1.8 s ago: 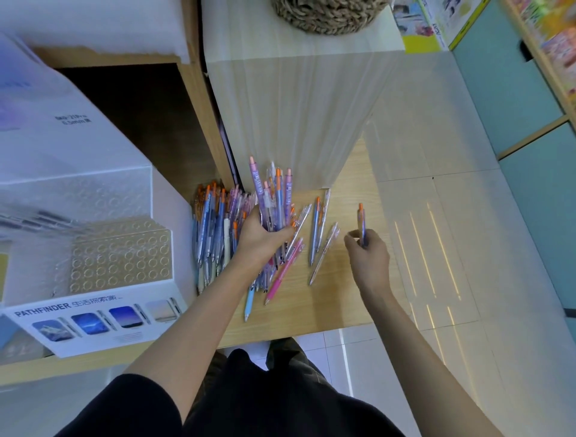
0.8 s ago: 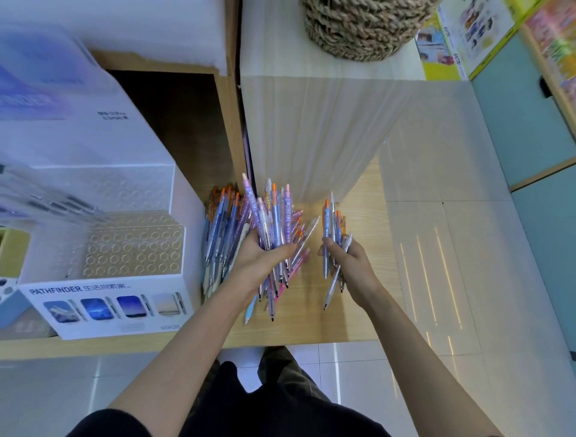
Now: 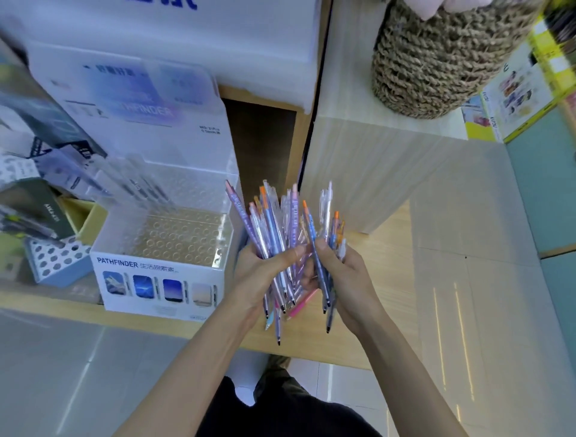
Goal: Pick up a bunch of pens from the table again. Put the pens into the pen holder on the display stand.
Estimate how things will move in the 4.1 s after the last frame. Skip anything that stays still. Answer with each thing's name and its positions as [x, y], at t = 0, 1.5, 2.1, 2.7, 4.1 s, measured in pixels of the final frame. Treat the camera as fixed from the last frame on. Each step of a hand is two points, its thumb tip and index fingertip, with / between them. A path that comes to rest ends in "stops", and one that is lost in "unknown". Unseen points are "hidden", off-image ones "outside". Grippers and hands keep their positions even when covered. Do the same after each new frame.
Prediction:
large bunch of assorted pens: [275, 250] outside outside outside outside
small bunch of blue and clear pens: [330, 252] outside outside outside outside
blue pen with orange top: [316, 256] outside outside outside outside
purple patterned pen: [294, 236] outside outside outside outside
left hand: [305, 251]/[301, 235] outside outside outside outside
right hand: [317, 237]/[303, 257] outside outside outside outside

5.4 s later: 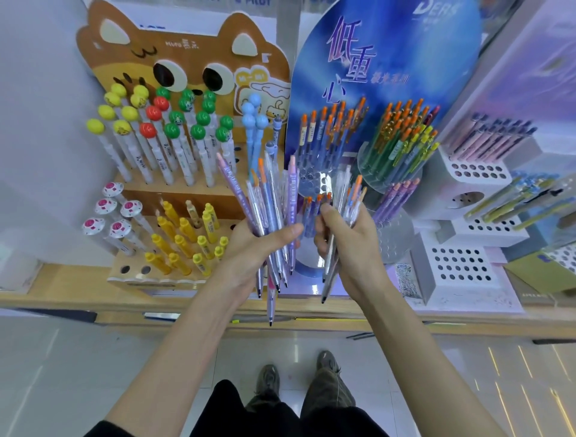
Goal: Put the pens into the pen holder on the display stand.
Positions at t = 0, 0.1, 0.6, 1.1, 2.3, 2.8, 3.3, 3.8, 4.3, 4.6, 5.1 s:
large bunch of assorted pens: [268, 227] [265, 228] [278, 230] [314, 224] [313, 215] [302, 221] [288, 246] [283, 237] [245, 220] [244, 224] [235, 231]
small bunch of blue and clear pens: [340, 230] [337, 228] [382, 221] [429, 223] [404, 196] [403, 217] [346, 205] [356, 205] [395, 197] [350, 209] [317, 212]
purple patterned pen: [292, 214] [293, 219] [344, 210] [402, 207] [380, 210] [383, 201] hidden hidden hidden hidden hidden
blue pen with orange top: [269, 216] [272, 219] [281, 221] [317, 215] [314, 206] [304, 212] [304, 240] [309, 233] [345, 208] [322, 216] [307, 218]
left hand: [301, 229]/[296, 213] [300, 233]/[296, 214] [306, 232]/[300, 220] [344, 228]/[344, 224] [345, 220]/[335, 212] [326, 225]/[327, 225] [322, 258]/[316, 252] [306, 227]/[305, 232] [267, 203]/[259, 203] [266, 208]/[260, 209] [257, 216]/[257, 216]
right hand: [322, 205]/[326, 215] [311, 204]/[326, 215] [354, 194]/[365, 212] [406, 202]/[407, 222] [387, 190]/[385, 198] [393, 194]/[391, 194] [306, 204]/[311, 193] [324, 191]/[339, 194] [366, 179]/[371, 195] [326, 200]/[331, 207] [300, 212]/[310, 219]

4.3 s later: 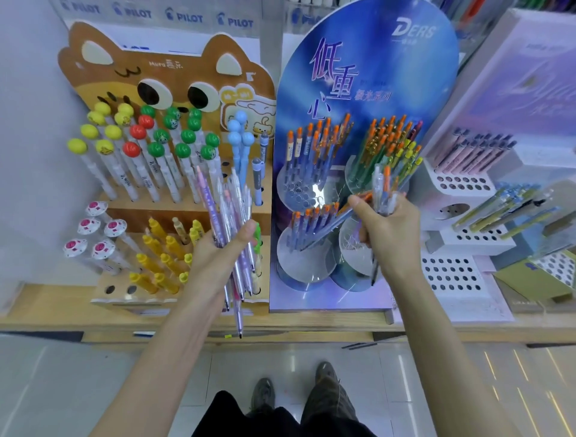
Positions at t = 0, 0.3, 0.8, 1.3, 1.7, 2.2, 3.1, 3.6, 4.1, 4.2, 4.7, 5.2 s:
large bunch of assorted pens: [231, 239] [231, 242] [222, 249] [212, 250] [224, 252] [277, 259] [391, 266] [528, 259] [559, 251] stops
small bunch of blue and clear pens: [382, 212] [338, 224] [306, 227] [302, 225] [316, 236] [347, 273] [458, 284] outside outside outside outside outside
blue pen with orange top: [333, 223] [311, 231] [296, 233] [287, 233] [287, 232] hidden hidden hidden hidden hidden hidden hidden
clear white pen: hidden hidden hidden hidden hidden hidden [436, 269] outside outside outside outside outside
left hand: [253, 222]/[246, 221] [252, 226]/[247, 226] [243, 235]/[244, 234] [239, 239]/[237, 239] [249, 239]/[244, 233] [309, 249]/[297, 239] [425, 272]/[414, 258] [556, 255]/[552, 260] outside/[568, 246] outside/[561, 243] outside/[564, 244] outside/[565, 246]
right hand: [353, 194]/[358, 210] [314, 215]/[319, 222] [288, 227]/[299, 233] [278, 227]/[287, 211] [289, 219]/[298, 226] [334, 238]/[319, 245] [430, 240]/[430, 252] outside outside outside outside/[571, 243] outside

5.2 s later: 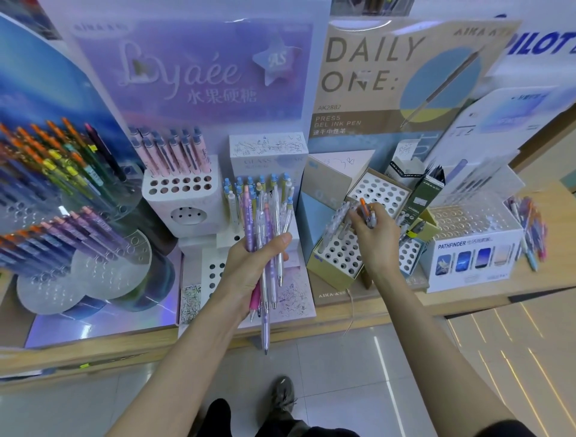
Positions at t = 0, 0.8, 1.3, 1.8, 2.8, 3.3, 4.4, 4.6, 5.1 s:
large bunch of assorted pens: [264, 250] [262, 248] [251, 254] [257, 253] [254, 256] [211, 262] outside outside outside
small bunch of blue and clear pens: [369, 216] [359, 248] [378, 239] [365, 227] [371, 211] hidden hidden hidden hidden
blue pen with orange top: hidden [354, 235] [361, 240] [362, 231] [367, 210] [309, 229] outside [4, 267] [15, 263]
clear white pen: hidden [354, 269] [383, 258] [370, 218] [376, 214] [340, 248] [55, 254] [60, 254] [53, 256]
left hand: [289, 236]/[283, 241] [290, 235]/[282, 235] [280, 239]/[274, 241] [284, 238]/[277, 240] [281, 241]/[275, 241] [236, 241]/[232, 245] outside outside outside
right hand: [352, 210]/[355, 219] [367, 204]/[355, 208] [372, 208]/[363, 226] [347, 210]/[352, 218] [353, 208]/[359, 218] [325, 193]/[317, 205] [28, 249]/[36, 235] [48, 252]/[49, 237] [54, 249]/[54, 226]

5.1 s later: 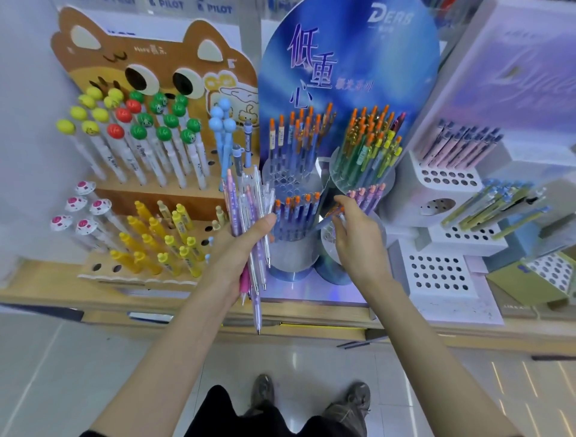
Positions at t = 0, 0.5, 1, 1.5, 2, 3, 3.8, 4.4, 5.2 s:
large bunch of assorted pens: [248, 234] [246, 234] [244, 233] [256, 230] [313, 233] [511, 234] [531, 243] [545, 246] [520, 252]
blue pen with orange top: [321, 223] [311, 218] [309, 215] [309, 215] hidden hidden hidden hidden hidden
clear white pen: [340, 222] [334, 222] [327, 222] [327, 238] [384, 240] outside outside outside hidden
clear white pen: hidden hidden hidden hidden hidden hidden hidden [572, 231] outside
left hand: [274, 216]/[268, 218] [271, 217]/[265, 219] [269, 216]/[263, 219] [281, 215]/[275, 211] [343, 219]/[333, 217] [539, 222]/[528, 223] [560, 227]/[543, 230] outside/[559, 232] [544, 242]/[538, 243]
right hand: [337, 216]/[336, 196] [316, 211]/[313, 194] [311, 211]/[318, 215] [348, 201]/[350, 219] [402, 215]/[413, 220] outside [570, 238]/[571, 243] [574, 199]/[571, 221] outside

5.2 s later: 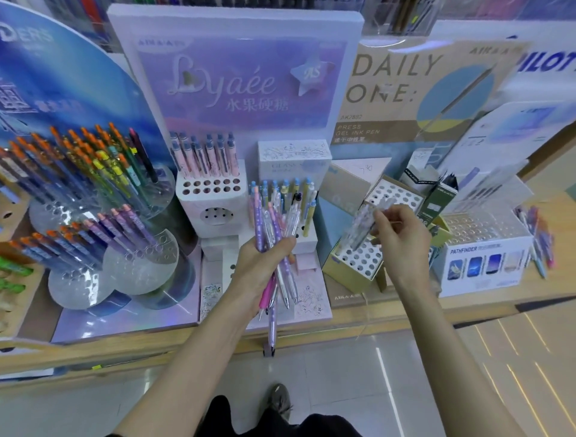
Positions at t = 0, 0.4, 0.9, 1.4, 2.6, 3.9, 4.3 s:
large bunch of assorted pens: [273, 252] [276, 251] [275, 250] [271, 249] [193, 237] outside outside
left hand: [293, 238]/[289, 240] [294, 236]/[290, 237] [292, 236]/[289, 235] [288, 233]/[287, 235] [217, 222]/[212, 217] [31, 258]/[25, 250] [19, 272]/[22, 266]
right hand: [378, 210]/[377, 219] [373, 223]/[373, 234] [360, 227]/[363, 227] [359, 235]/[360, 239] [240, 271]/[227, 281] [20, 241]/[12, 241] [10, 232]/[19, 248]

